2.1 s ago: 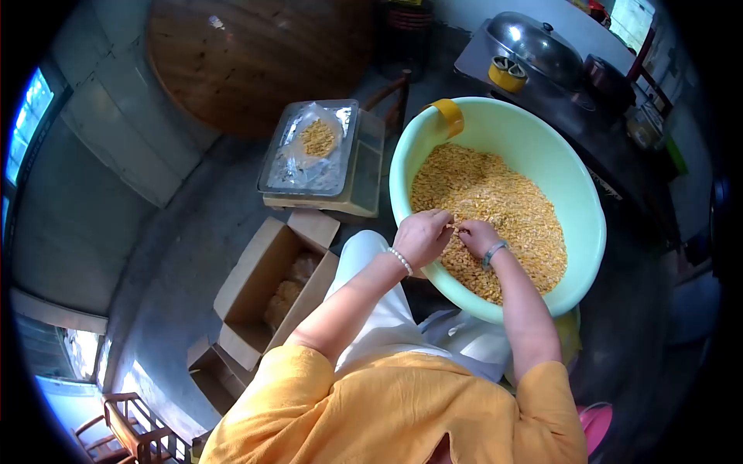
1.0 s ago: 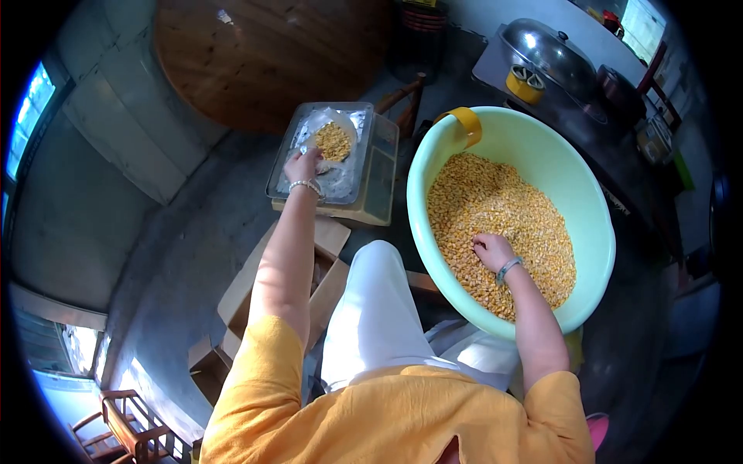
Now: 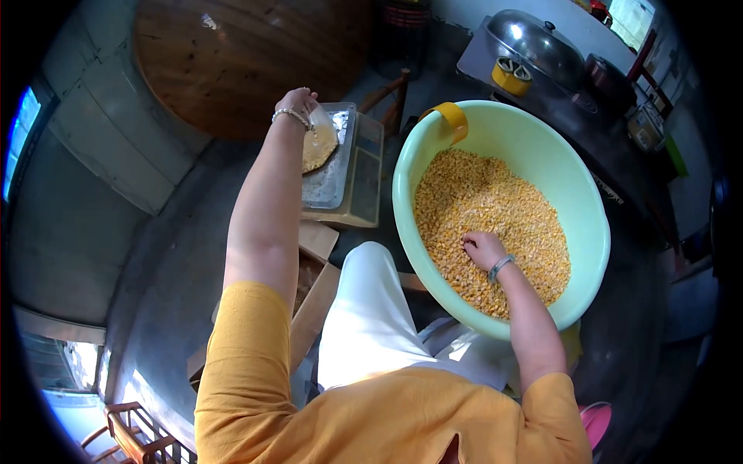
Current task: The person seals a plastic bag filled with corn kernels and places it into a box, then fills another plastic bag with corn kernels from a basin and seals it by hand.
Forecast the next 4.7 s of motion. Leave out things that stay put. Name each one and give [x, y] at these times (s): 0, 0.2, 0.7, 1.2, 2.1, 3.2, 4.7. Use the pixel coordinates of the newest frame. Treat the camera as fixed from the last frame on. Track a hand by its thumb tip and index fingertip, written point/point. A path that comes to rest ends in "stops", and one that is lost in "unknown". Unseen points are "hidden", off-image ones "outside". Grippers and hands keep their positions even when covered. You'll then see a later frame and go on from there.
clear plastic bag of corn kernels: [318, 142] [308, 136] [305, 142] [306, 140] [511, 223] [498, 242] [485, 253]
left hand: [305, 87]/[308, 91] [293, 72]/[297, 81] [277, 77]/[288, 82] [281, 69]/[289, 76] [517, 150]/[519, 158] [490, 171]/[491, 175] [509, 218]/[513, 191]
right hand: [466, 244]/[464, 243] [465, 244]/[464, 243] [465, 244]/[464, 244] [466, 246]/[465, 245] [519, 211]/[531, 178] [523, 214]/[513, 217] [491, 214]/[483, 225]

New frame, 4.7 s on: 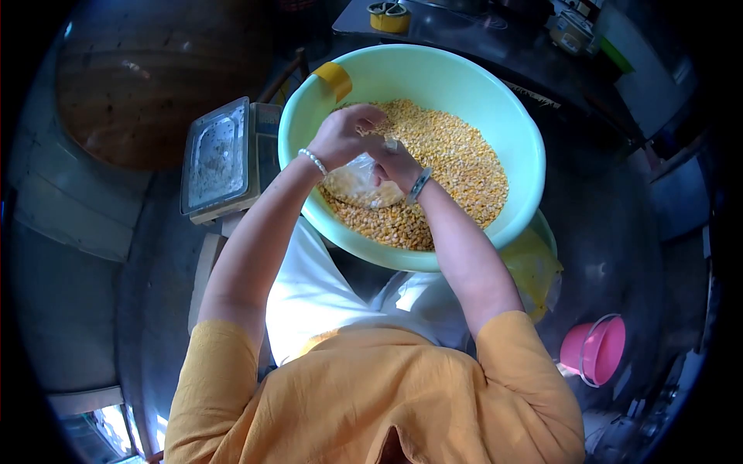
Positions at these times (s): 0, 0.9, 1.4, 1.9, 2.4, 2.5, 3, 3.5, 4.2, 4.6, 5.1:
clear plastic bag of corn kernels: [361, 183] [369, 194] [365, 190] [363, 197] [362, 182] [363, 184] [363, 185] [368, 188] [375, 196] [375, 192] [308, 173]
left hand: [380, 142]/[379, 116] [366, 178]/[371, 178] [354, 155]/[361, 151] [368, 166]/[375, 160] [345, 150]/[346, 147] [343, 154]/[343, 151] [329, 160]/[331, 160] [372, 149]/[370, 141] [387, 179]/[376, 174] [376, 166]/[375, 170] [298, 138]/[307, 139]
right hand: [366, 145]/[366, 160] [360, 153]/[356, 172] [366, 160]/[363, 159] [369, 157]/[370, 154] [374, 145]/[375, 146] [377, 146]/[381, 150] [384, 153]/[387, 157] [368, 153]/[365, 152] [377, 144]/[375, 144] [393, 127]/[386, 129] [398, 128]/[392, 130]

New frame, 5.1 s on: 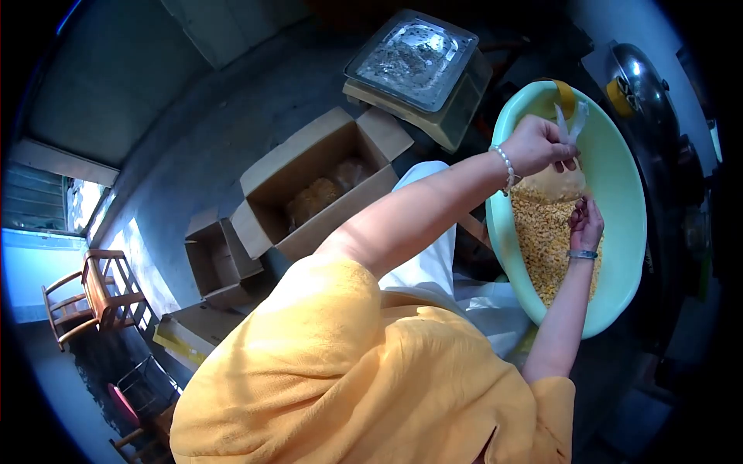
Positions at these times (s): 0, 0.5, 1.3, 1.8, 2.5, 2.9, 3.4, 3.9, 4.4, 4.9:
clear plastic bag of corn kernels: [553, 179] [342, 132] [285, 214] [293, 219] [297, 210] hidden hidden hidden hidden hidden
left hand: [574, 150]/[574, 157] [362, 91]/[367, 96] [279, 199]/[279, 201] [290, 205]/[291, 211] [308, 224]/[306, 225] [300, 219]/[298, 220] [299, 226]/[297, 224] [433, 177]/[439, 172] [542, 259]/[539, 248] [542, 258]/[541, 248]
right hand: [592, 197]/[584, 192] [585, 198]/[578, 193] [568, 203]/[562, 198] [561, 205]/[553, 201] [555, 207]/[549, 204] [556, 205]/[550, 202] [530, 219]/[525, 219] [538, 268]/[533, 253] [609, 326]/[609, 318] [518, 379]/[524, 377]

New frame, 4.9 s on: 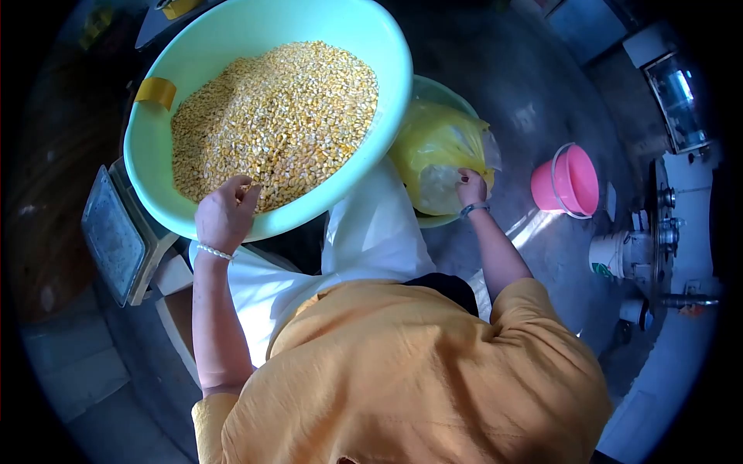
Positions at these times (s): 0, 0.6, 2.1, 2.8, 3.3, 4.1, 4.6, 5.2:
thin transparent plastic bag: [442, 188] [448, 190] [182, 200] [206, 202] [213, 204] [207, 186] [202, 171] [202, 157]
left hand: [255, 190]/[248, 185] [254, 190]/[249, 186] [209, 188]/[218, 187] [210, 211]/[203, 212] [212, 191]/[199, 173] [158, 166]/[147, 153] [222, 174]/[220, 170] [209, 169]/[203, 156]
right hand: [459, 180]/[460, 172] [453, 211]/[458, 203] [254, 242]/[233, 229] [232, 122]/[229, 127] [229, 150]/[232, 152] [248, 160]/[239, 157] [245, 146]/[216, 140] [244, 154]/[234, 156]

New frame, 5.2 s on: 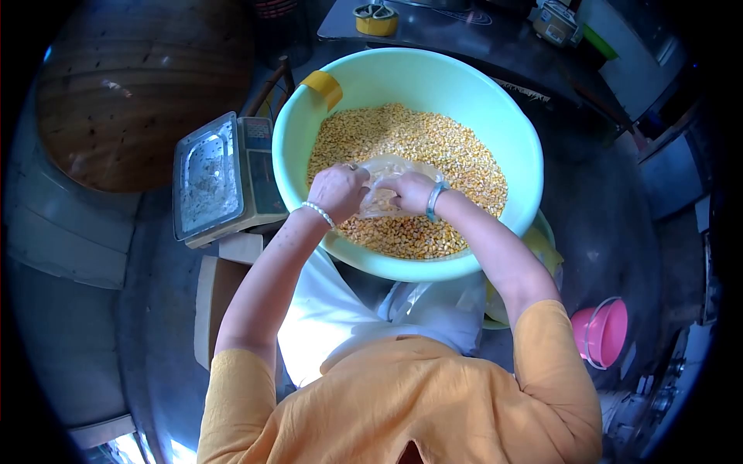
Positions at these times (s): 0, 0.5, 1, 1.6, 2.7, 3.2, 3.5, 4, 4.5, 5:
left hand: [364, 194]/[363, 180] [345, 169]/[335, 145] [335, 168]/[330, 171] [342, 176]/[336, 173] [337, 183]/[334, 173] [336, 182]/[336, 174] [340, 182]/[337, 173] [349, 174]/[345, 168] [322, 187]/[323, 177] [356, 182]/[329, 167]
right hand: [394, 199]/[382, 194] [389, 195]/[377, 191] [386, 209]/[377, 209] [442, 138]/[437, 133] [439, 143]/[441, 151] [359, 174]/[364, 177] [372, 174]/[369, 169] [355, 226]/[334, 215] [389, 204]/[382, 198] [423, 191]/[426, 181]

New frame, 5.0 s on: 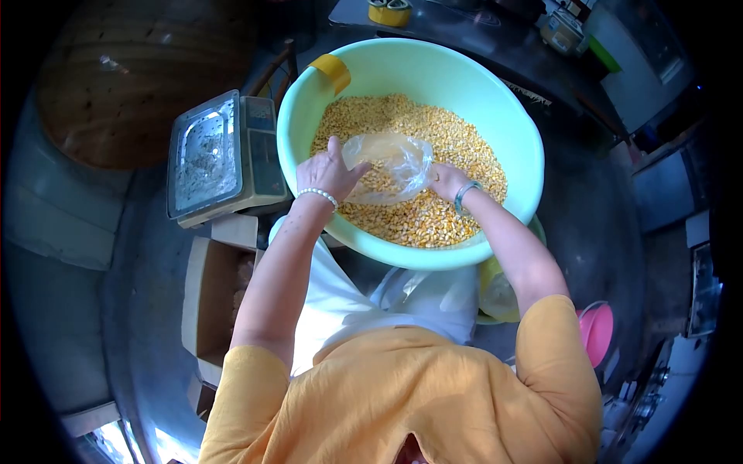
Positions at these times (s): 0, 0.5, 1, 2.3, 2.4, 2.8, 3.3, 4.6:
left hand: [364, 165]/[336, 149] [336, 155]/[330, 149] [331, 155]/[331, 155] [342, 155]/[334, 159] stops
right hand: [426, 181]/[429, 171] [423, 180]/[431, 184] [411, 119]/[410, 133] [445, 148]/[446, 141] [447, 166]/[453, 155] [436, 181]/[444, 178] [441, 162]/[449, 170] [399, 203]/[380, 197]

